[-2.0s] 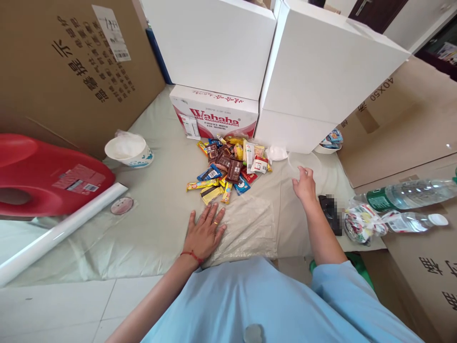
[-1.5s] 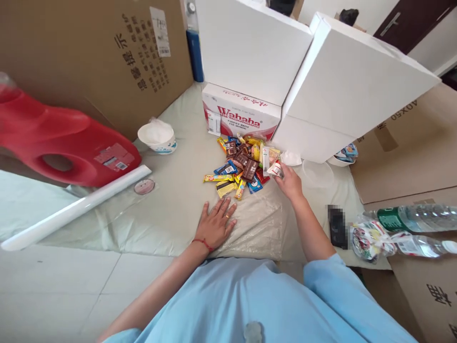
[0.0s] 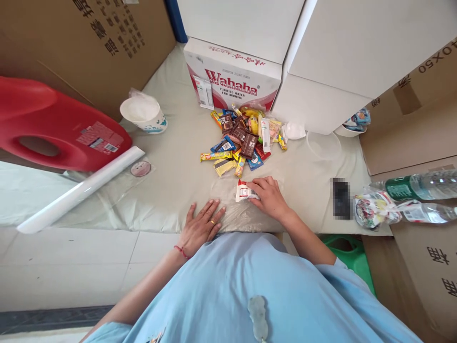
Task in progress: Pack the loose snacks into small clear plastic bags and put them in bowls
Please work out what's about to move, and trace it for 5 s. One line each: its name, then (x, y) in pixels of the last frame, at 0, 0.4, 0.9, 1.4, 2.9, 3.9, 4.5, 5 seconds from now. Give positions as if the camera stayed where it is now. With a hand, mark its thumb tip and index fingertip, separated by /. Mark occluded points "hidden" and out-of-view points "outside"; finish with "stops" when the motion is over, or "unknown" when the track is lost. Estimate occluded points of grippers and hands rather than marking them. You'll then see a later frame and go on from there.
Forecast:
small clear plastic bag: (246, 205) (245, 205) (246, 190) (255, 193) (260, 195) (245, 188) hidden hidden
left hand: (218, 223)/(225, 208) (209, 233)/(217, 222) (216, 179)/(216, 178) (234, 197)/(244, 190) (248, 208)/(255, 199) (175, 324)/(226, 258) unknown
right hand: (247, 200)/(243, 184) (265, 236)/(261, 221) (274, 190)/(270, 190) (253, 173)/(253, 162) (274, 197)/(271, 188) (245, 195)/(242, 186) unknown

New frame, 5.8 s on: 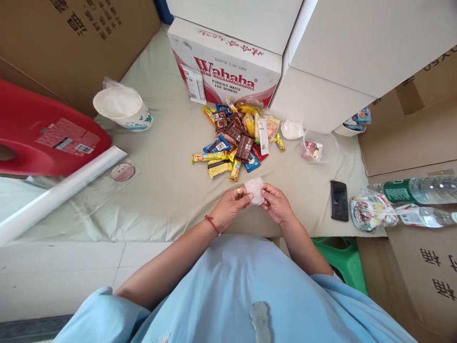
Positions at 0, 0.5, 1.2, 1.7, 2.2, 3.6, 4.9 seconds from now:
small clear plastic bag: (255, 191) (250, 188) (250, 194) (250, 186) (238, 197) (246, 212) (249, 212)
left hand: (257, 196)/(251, 200) (245, 196)/(238, 201) (248, 196)/(239, 197) (247, 208)/(242, 209) (223, 205)/(218, 190) (229, 204)/(223, 221) (235, 196)/(235, 198)
right hand: (261, 189)/(258, 189) (268, 186)/(267, 190) (273, 195)/(267, 196) (276, 187)/(270, 190) (254, 186)/(253, 188) (291, 175)/(288, 171) (276, 202)/(276, 199)

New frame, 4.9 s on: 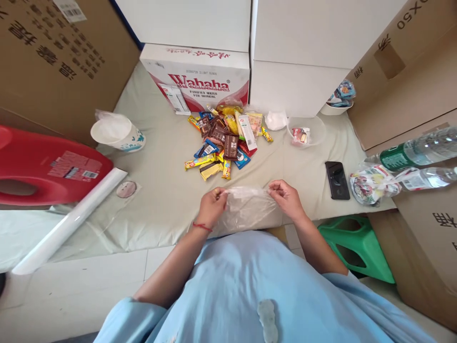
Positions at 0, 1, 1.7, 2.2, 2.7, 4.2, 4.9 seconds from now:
brown snack packet: (231, 147) (231, 147) (231, 147) (231, 147) (228, 140) (250, 198) (250, 198)
small clear plastic bag: (247, 207) (241, 199) (253, 201) (253, 201) (253, 201) (248, 202) (248, 196)
left hand: (229, 193)/(230, 195) (198, 193)/(196, 194) (233, 202)/(232, 186) (232, 201)/(232, 186) (232, 201)/(232, 186) (221, 237)/(227, 237) (201, 207)/(206, 199)
right hand: (267, 191)/(269, 188) (273, 173)/(274, 179) (291, 194)/(290, 188) (224, 152)/(238, 146) (224, 145)/(227, 132) (278, 223)/(276, 225) (254, 172)/(252, 166)

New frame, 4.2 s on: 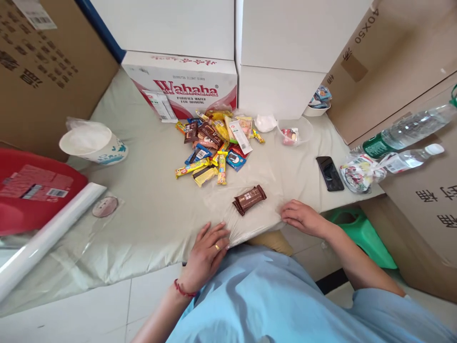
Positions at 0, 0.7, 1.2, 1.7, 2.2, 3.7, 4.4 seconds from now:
brown snack packet: (250, 199) (250, 199) (251, 198) (248, 200) (250, 199) (249, 187) (280, 131)
small clear plastic bag: (246, 205) (246, 200) (250, 199) (241, 204) (252, 198) (249, 187) (279, 132)
left hand: (224, 245)/(230, 245) (200, 212)/(205, 203) (245, 212)/(253, 201) (185, 206)/(195, 197) (241, 205)/(245, 203) (200, 231)/(206, 229) (202, 230)/(209, 226)
right hand: (282, 221)/(280, 223) (251, 172)/(248, 166) (250, 186)/(244, 188) (257, 209)/(240, 209) (250, 210)/(249, 210) (253, 195)/(247, 187) (282, 124)/(279, 125)

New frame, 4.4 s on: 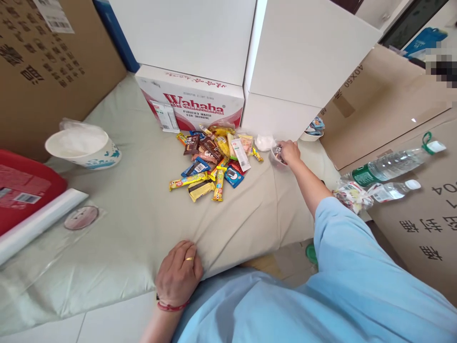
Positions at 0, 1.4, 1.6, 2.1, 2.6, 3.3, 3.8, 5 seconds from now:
small clear plastic bag: hidden hidden (261, 138) (237, 218) (221, 230) (202, 238) (210, 231) (225, 228)
folded whitish plastic bag: hidden hidden (261, 137) (240, 213) (235, 211) (249, 201) (256, 166) (256, 166)
left hand: (192, 252)/(200, 248) (191, 254)/(200, 248) (192, 255)/(200, 250) (230, 225)/(231, 226) (206, 236)/(205, 239) (178, 237)/(177, 240) (197, 235)/(190, 234) (176, 245)/(173, 254)
right hand: (281, 147)/(278, 147) (259, 129)/(258, 126) (267, 133)/(270, 129) (238, 232)/(239, 233) (250, 198)/(248, 198) (253, 202)/(250, 190) (217, 243)/(219, 242) (262, 210)/(263, 215)

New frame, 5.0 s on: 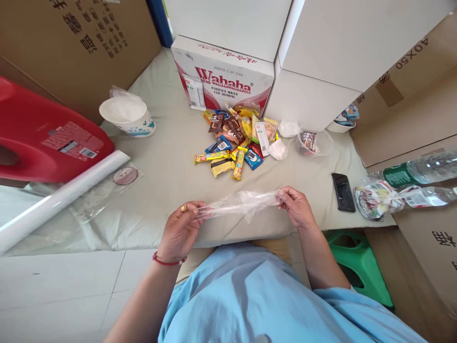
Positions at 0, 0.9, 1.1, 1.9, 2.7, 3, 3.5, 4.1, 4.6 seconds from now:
small clear plastic bag: (243, 203) (257, 213) (258, 211) (237, 202) (240, 205) (247, 210) (253, 215) (261, 206) (257, 202)
left hand: (199, 209)/(196, 217) (237, 206)/(235, 207) (236, 203)/(232, 206) unknown
right hand: (279, 192)/(279, 198) (284, 200)/(279, 201) (295, 194)/(282, 194) (252, 187)/(256, 173) (272, 191)/(271, 193) (289, 193)/(281, 198) (269, 191)/(265, 188) (280, 177)/(280, 177) (288, 170)/(286, 170)

